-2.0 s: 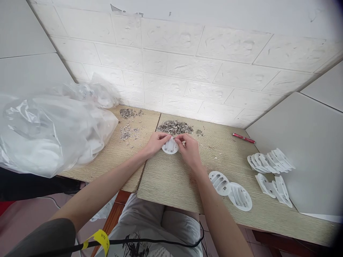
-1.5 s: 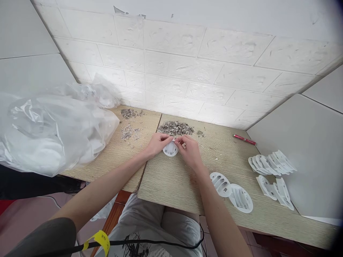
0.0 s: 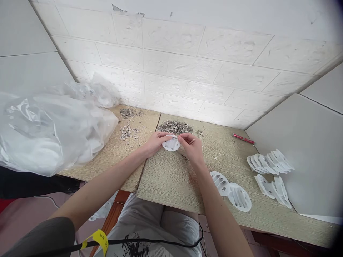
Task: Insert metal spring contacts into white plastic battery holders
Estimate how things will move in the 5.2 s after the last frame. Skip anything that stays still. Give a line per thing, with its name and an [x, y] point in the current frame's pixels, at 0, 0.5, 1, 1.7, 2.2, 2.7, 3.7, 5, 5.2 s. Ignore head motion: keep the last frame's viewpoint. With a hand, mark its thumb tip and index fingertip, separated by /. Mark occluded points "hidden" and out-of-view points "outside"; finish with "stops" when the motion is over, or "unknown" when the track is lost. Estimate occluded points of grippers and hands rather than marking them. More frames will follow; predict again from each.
thin wooden stick: hidden hidden hidden [177, 138] [181, 138] [183, 141] [180, 140] [171, 145] hidden
left hand: [175, 137]/[175, 137] [174, 138]/[173, 137] [171, 139]/[176, 136] [170, 140]/[174, 136] [171, 138]/[174, 133] [171, 137]/[172, 132] [171, 137]/[174, 133] [167, 126]/[174, 137] [163, 124]/[174, 135]
right hand: [177, 137]/[177, 137] [176, 137]/[176, 138] [176, 137]/[176, 138] [179, 133]/[175, 139] [191, 130]/[178, 137] [176, 137]/[172, 136] [177, 140]/[174, 138] [166, 141]/[165, 145] [170, 140]/[169, 145]

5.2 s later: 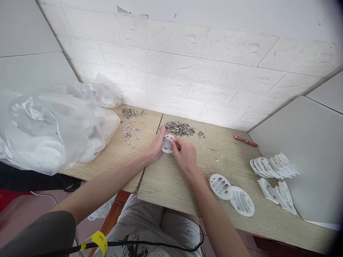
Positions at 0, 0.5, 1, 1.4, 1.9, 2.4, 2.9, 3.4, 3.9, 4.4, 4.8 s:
round white plastic battery holder: [169, 143] [169, 151] [179, 151] [172, 147] [173, 146] [164, 132] [171, 139] [171, 141] [173, 140] [173, 140] [175, 144]
left hand: [165, 124]/[175, 136] [169, 127]/[177, 134] [178, 150]/[179, 136] [174, 145]/[176, 139] [176, 148]/[173, 132] [169, 131]/[169, 131] [174, 137]/[177, 139] [173, 138]/[178, 141] [175, 138]/[178, 139] [176, 139]/[177, 134] [180, 143]/[180, 140]
right hand: [171, 141]/[171, 146] [171, 144]/[167, 143] [178, 143]/[178, 147] [186, 136]/[184, 138] [180, 139]/[179, 142] [183, 139]/[179, 141] [179, 138]/[178, 140] [179, 140]/[178, 144] [180, 138]/[179, 141] [185, 136]/[185, 137] [182, 138]/[180, 140]

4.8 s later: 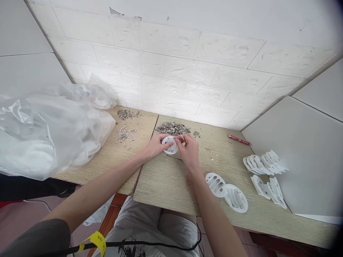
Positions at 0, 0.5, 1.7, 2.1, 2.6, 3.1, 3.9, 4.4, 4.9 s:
right hand: [178, 139]/[176, 140] [176, 140]/[175, 142] [171, 140]/[175, 144] [171, 140]/[173, 142] [172, 140]/[174, 144] [171, 142]/[175, 141] stops

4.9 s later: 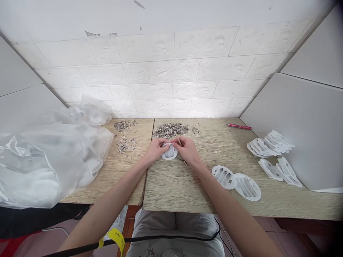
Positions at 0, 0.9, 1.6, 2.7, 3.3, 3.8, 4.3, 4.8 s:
round white plastic battery holder: [169, 151] [167, 137] [167, 142] [165, 142] [167, 143] [168, 147] [167, 143] [167, 143]
thin wooden stick: [179, 141] [176, 141] [175, 143] stops
left hand: [171, 147]/[172, 146] [164, 131]/[169, 133] [168, 133]/[170, 140] [164, 132]/[168, 139] [166, 133]/[170, 140] [173, 139]/[171, 140] [167, 134]/[168, 139] [167, 134]/[169, 140]
right hand: [173, 143]/[171, 144] [178, 136]/[173, 139] [173, 144]/[169, 144] [176, 140]/[173, 145] [174, 145]/[171, 147] stops

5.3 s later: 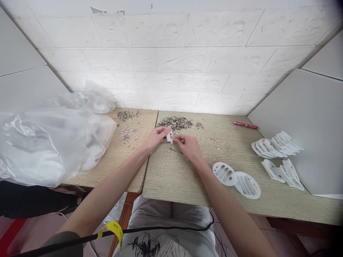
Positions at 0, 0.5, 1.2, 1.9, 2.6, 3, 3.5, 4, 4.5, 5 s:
round white plastic battery holder: [170, 136] [170, 139] [170, 136] [172, 138] [168, 128] [169, 135] [170, 140] [170, 136] [171, 147] [170, 149]
thin wooden stick: [177, 138] [177, 140] [178, 139] [178, 139] [177, 139] [182, 133] [179, 135] [175, 140] [179, 137] [179, 139]
left hand: [171, 127]/[172, 132] [173, 131]/[173, 133] [171, 127]/[172, 132] [175, 130]/[173, 132] [164, 121]/[168, 121] [172, 135]/[171, 130] [174, 136]/[171, 134] [171, 138]/[172, 138] [172, 142]/[174, 143] [172, 146]/[174, 147]
right hand: [176, 140]/[172, 139] [177, 141]/[172, 140] [177, 139]/[171, 140] [176, 139]/[172, 142] [177, 139]/[176, 144] [177, 130]/[176, 133] [176, 136]/[177, 136] [174, 137]/[173, 139] [175, 142]/[179, 147] [176, 147]/[179, 150]

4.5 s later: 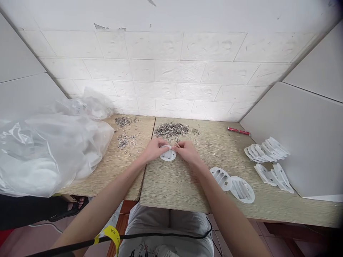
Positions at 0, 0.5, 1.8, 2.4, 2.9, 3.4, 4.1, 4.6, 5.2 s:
left hand: [170, 148]/[171, 149] [170, 152]/[171, 153] [163, 139]/[166, 143] [168, 142]/[169, 142] [145, 134]/[143, 134] [148, 135]/[149, 138] [151, 138]/[153, 141] [167, 144]/[169, 144] [168, 145]/[168, 140]
right hand: [172, 148]/[176, 153] [173, 152]/[176, 156] [174, 143]/[173, 146] [174, 140]/[175, 146] [176, 144]/[175, 147] [175, 145]/[179, 150] [174, 145]/[177, 151] [174, 140]/[173, 143] [169, 144]/[168, 146]

